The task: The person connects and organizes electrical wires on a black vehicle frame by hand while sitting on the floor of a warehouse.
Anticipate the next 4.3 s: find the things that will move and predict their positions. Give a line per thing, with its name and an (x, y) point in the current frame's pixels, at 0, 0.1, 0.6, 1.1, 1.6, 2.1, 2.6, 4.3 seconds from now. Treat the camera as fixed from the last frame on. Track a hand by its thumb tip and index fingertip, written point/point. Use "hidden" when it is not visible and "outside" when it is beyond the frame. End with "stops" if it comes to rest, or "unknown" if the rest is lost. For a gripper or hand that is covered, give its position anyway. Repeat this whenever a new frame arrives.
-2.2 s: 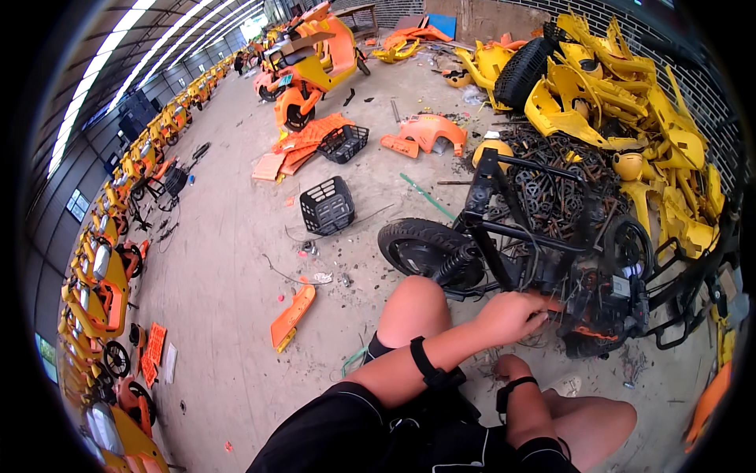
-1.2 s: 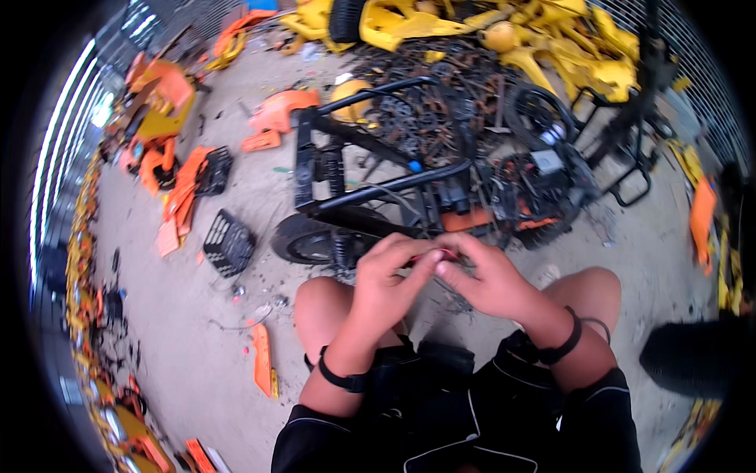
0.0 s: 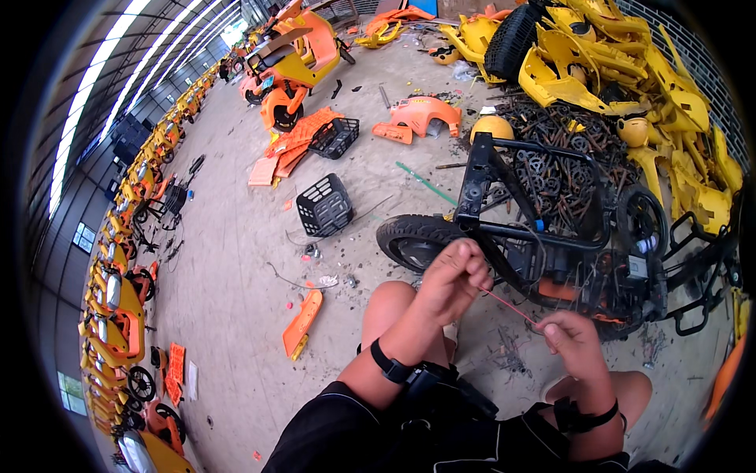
thin red wire: (509, 305) (503, 303) (509, 297) (534, 316) (518, 292) (524, 305) (530, 319) hidden
left hand: (461, 246)/(475, 251) (433, 234)/(446, 237) (422, 234)/(427, 236) (538, 301)/(532, 298) (442, 255)/(437, 257) (550, 307)/(544, 306) (527, 299)/(524, 298) (560, 307)/(559, 313)
right hand: (547, 327)/(539, 329) (554, 330)/(550, 329) (606, 318)/(610, 319) (536, 329)/(543, 327) (594, 329)/(594, 330) (542, 332)/(548, 331) (542, 326)/(548, 323) (568, 315)/(572, 311)

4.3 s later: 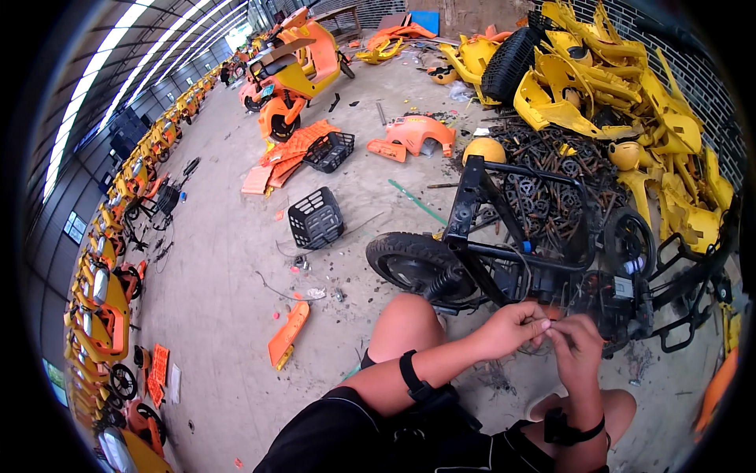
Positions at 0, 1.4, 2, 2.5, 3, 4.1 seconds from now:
thin red wire: hidden (537, 326) (522, 328) (566, 325) (573, 312) (559, 301)
left hand: (544, 325)/(543, 331) (531, 329)/(527, 335) (522, 327)/(522, 334) (516, 337)/(512, 337) (481, 317)/(479, 315) (445, 288)/(453, 296)
right hand: (552, 333)/(556, 329) (546, 324)/(551, 322) (532, 322)/(529, 316) (621, 305)/(615, 305) (673, 304)/(669, 298) (673, 302)/(669, 297)

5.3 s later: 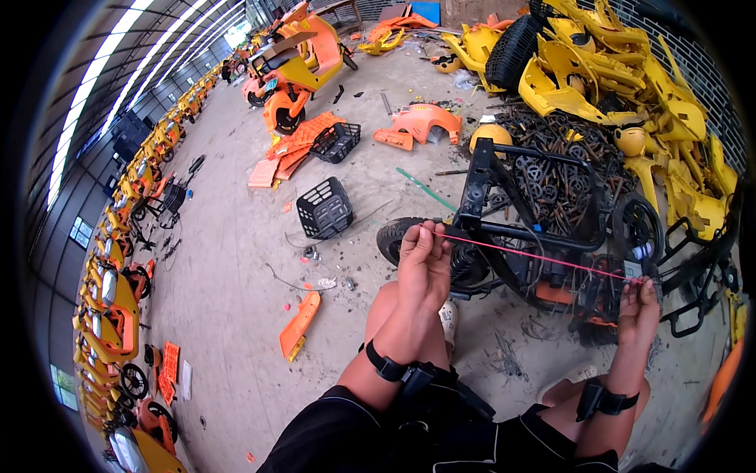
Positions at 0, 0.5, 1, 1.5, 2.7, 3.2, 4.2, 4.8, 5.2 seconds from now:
thin red wire: (534, 257) (537, 259) (543, 260) (543, 260) (519, 333) (521, 339) (520, 339) (527, 331) (527, 332)
left hand: (420, 232)/(417, 226) (420, 231)/(415, 222) (424, 233)/(426, 226) (424, 236)/(427, 232) (535, 301)/(537, 294) (536, 308)/(539, 301) stops
right hand: (649, 281)/(645, 278) (650, 282)/(645, 280) (656, 285)/(652, 281) (658, 283)/(653, 279) (545, 313)/(544, 311) (535, 318)/(537, 317) stops

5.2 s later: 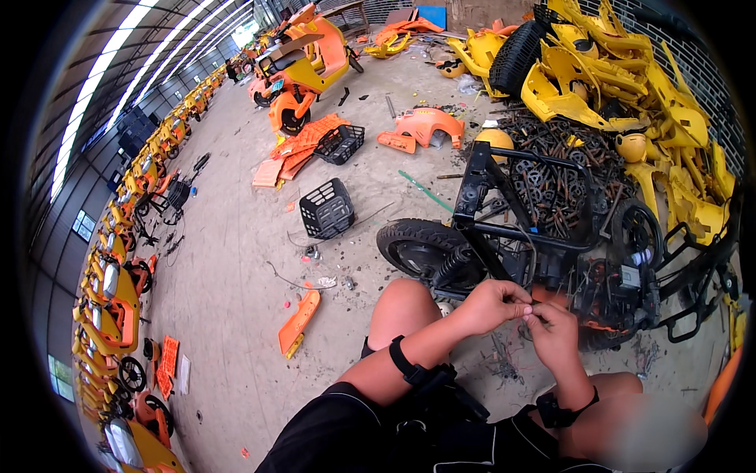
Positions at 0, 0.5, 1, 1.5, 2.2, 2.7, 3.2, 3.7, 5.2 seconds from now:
thin red wire: (520, 331) (518, 331) (515, 333) (500, 312) (505, 280) (509, 287) (538, 294) (530, 298) (572, 316)
left hand: (528, 309)/(528, 304) (527, 306)/(527, 304) (523, 292)/(523, 294) (481, 247)/(484, 254) (440, 234)/(439, 241) (445, 237)/(451, 240) (472, 243)/(478, 246) (463, 247)/(467, 251) (520, 363)/(520, 355)
right hand: (528, 317)/(532, 312) (525, 315)/(529, 312) (521, 314)/(521, 314) (520, 319)/(518, 322) (550, 301)/(550, 290) (560, 326)/(566, 327) (592, 331)/(604, 327) (585, 343)/(592, 332) (620, 284)/(621, 276)

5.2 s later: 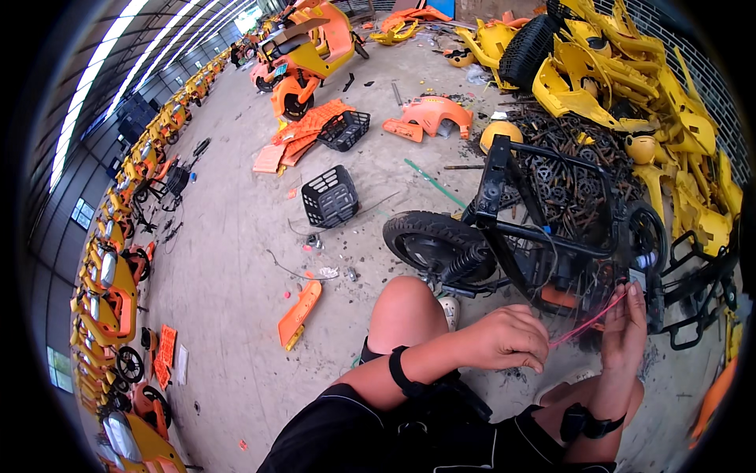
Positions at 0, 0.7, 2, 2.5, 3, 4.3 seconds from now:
thin red wire: (587, 323) (505, 305) (529, 306) (509, 296) (505, 296) (495, 303)
left hand: (537, 371)/(537, 363) (489, 269)/(487, 263) (510, 255)/(512, 257) (471, 236)/(475, 239) (465, 240)/(464, 240) (469, 245)/(467, 245)
right hand: (633, 291)/(634, 282) (560, 310)/(557, 310) (549, 329)/(529, 344) (538, 335)/(524, 345) (539, 330)/(526, 337) (519, 353)/(513, 350)

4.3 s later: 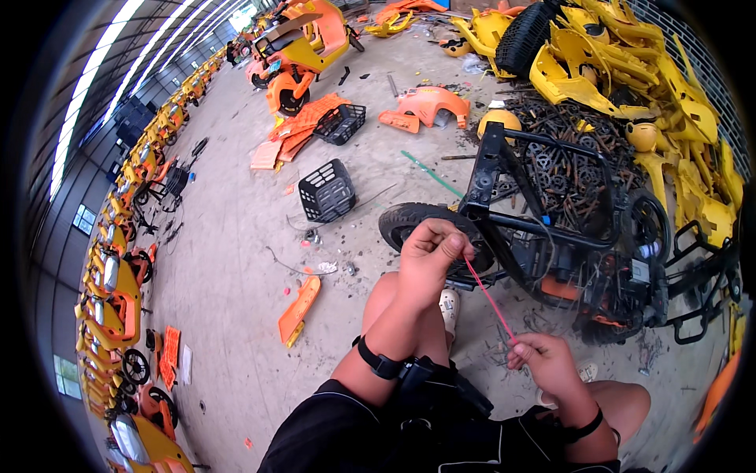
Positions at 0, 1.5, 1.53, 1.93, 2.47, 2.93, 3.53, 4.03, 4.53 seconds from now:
thin red wire: (489, 298) (506, 283) (506, 283) (507, 302) (513, 295) (518, 289) (526, 276) (565, 295) (550, 312)
left hand: (459, 239)/(457, 238) (448, 232)/(447, 229) (449, 233)/(447, 230) (483, 263)/(479, 256) (492, 268)/(487, 260) (473, 244)/(470, 241) (446, 230)/(455, 231) (515, 248)/(520, 253) (542, 261)/(540, 264)
right hand: (516, 349)/(510, 346) (551, 314)/(550, 308) (549, 315)/(549, 309) (526, 327)/(528, 322) (537, 317)/(537, 310) (555, 321)/(555, 316) (586, 297)/(579, 292) (628, 278)/(622, 275) (595, 277)/(581, 270)

